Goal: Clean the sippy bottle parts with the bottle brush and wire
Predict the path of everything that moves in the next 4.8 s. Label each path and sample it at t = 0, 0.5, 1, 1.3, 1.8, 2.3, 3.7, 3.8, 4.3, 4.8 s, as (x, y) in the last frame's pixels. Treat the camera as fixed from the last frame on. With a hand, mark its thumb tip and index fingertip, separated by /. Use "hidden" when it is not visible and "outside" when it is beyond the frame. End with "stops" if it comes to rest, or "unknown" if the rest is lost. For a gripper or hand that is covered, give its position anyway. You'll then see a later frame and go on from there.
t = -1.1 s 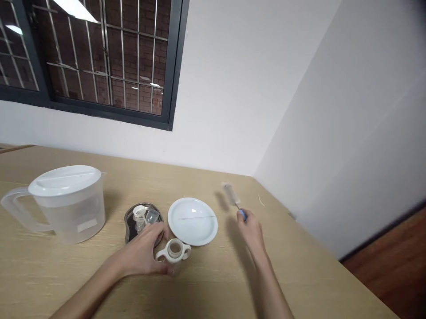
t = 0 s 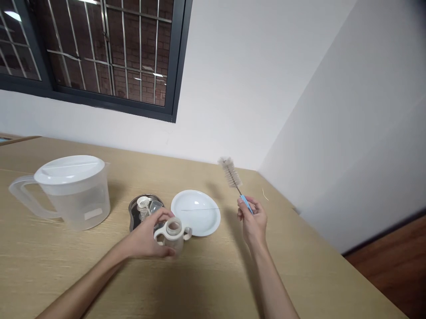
clear sippy bottle with white handles: (173, 236) (154, 204) (152, 202) (151, 205) (152, 208) (151, 208) (149, 204) (151, 205) (150, 206) (152, 209)
bottle brush with blue handle: (237, 187) (207, 202) (197, 211) (197, 215) (198, 222) (197, 219) (194, 212) (194, 214) (197, 214) (199, 217)
left hand: (171, 251)/(174, 219) (156, 208)/(154, 195) (154, 207)/(154, 193) (150, 210)/(155, 196) (148, 210)/(158, 199) (144, 210)/(158, 200) (144, 208)/(154, 195) (142, 209)/(155, 196) (150, 212)/(156, 198) (150, 215)/(158, 202)
right hand: (239, 199)/(244, 198) (218, 212)/(221, 211) (209, 221)/(212, 218) (209, 224)/(212, 223) (209, 229)/(213, 227) (207, 226)/(209, 226) (211, 221)/(206, 215) (210, 222)/(206, 215) (211, 222)/(210, 217) (213, 222)/(211, 221)

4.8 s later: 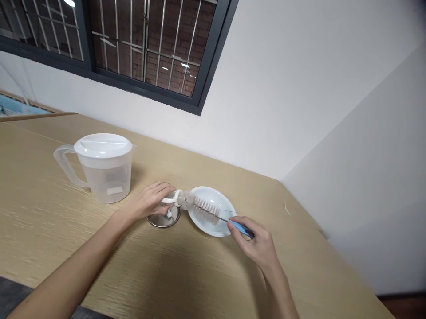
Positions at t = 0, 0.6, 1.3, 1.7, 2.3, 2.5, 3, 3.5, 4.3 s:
bottle brush with blue handle: (216, 216) (214, 215) (215, 213) (214, 212) (215, 215) (214, 218) (216, 223) (216, 224) (209, 212)
left hand: (167, 203)/(176, 192) (166, 199)/(174, 188) (164, 198)/(174, 186) (166, 196)/(172, 191) (170, 200)/(169, 198) (166, 197)/(166, 201) (166, 199)/(168, 206) (167, 197)/(167, 206) (165, 196)/(165, 199)
right hand: (232, 226)/(230, 224) (229, 226)/(231, 226) (229, 225)/(230, 223) (228, 224)/(229, 222) (228, 227)/(230, 224) (226, 229)/(229, 227) (227, 230)/(233, 234) (226, 231)/(235, 241) (224, 227)/(222, 224)

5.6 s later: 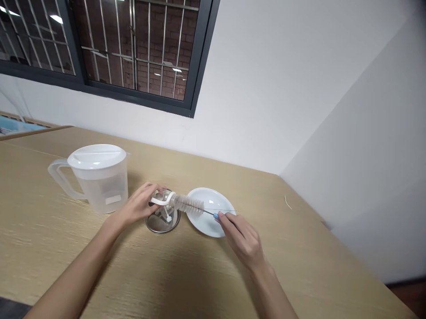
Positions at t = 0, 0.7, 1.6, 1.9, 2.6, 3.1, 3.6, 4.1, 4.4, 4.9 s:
right hand: (225, 224)/(220, 214) (219, 223)/(216, 224) (220, 223)/(217, 217) (221, 223)/(217, 217) (219, 226)/(217, 222) (221, 223)/(219, 218) (228, 222)/(224, 212) (229, 219)/(228, 225) (223, 221)/(226, 206) (229, 222)/(225, 214)

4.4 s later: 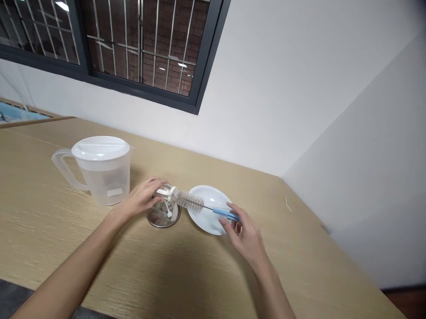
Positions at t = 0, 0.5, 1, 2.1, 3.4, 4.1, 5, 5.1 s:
right hand: (224, 220)/(228, 204) (231, 221)/(228, 213) (230, 217)/(227, 224) (221, 222)/(223, 212) (220, 221)/(221, 212) (227, 221)/(229, 224) stops

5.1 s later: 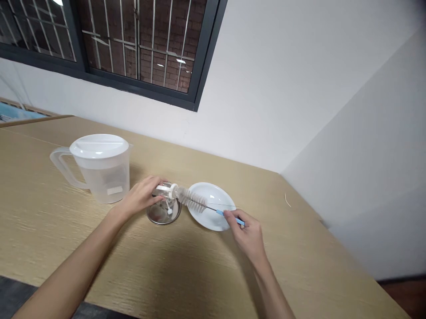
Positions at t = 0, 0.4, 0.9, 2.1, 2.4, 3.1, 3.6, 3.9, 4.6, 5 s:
right hand: (226, 213)/(225, 221) (226, 215)/(226, 211) (231, 209)/(228, 215) (227, 211)/(232, 210) (226, 211)/(227, 212) (223, 215)/(223, 207) (227, 215)/(226, 212) (230, 211)/(228, 220) (225, 218)/(225, 211) (226, 217)/(227, 220)

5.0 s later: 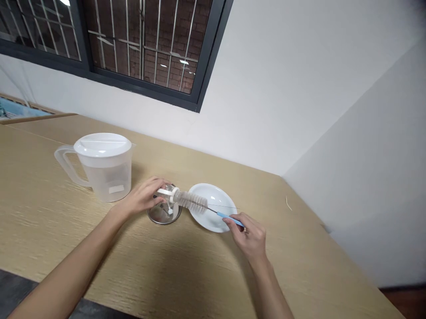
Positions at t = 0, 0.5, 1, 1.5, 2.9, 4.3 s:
right hand: (226, 219)/(228, 221) (217, 219)/(217, 211) (224, 219)/(223, 212) (224, 216)/(224, 227) (228, 215)/(227, 221) (227, 213)/(227, 218)

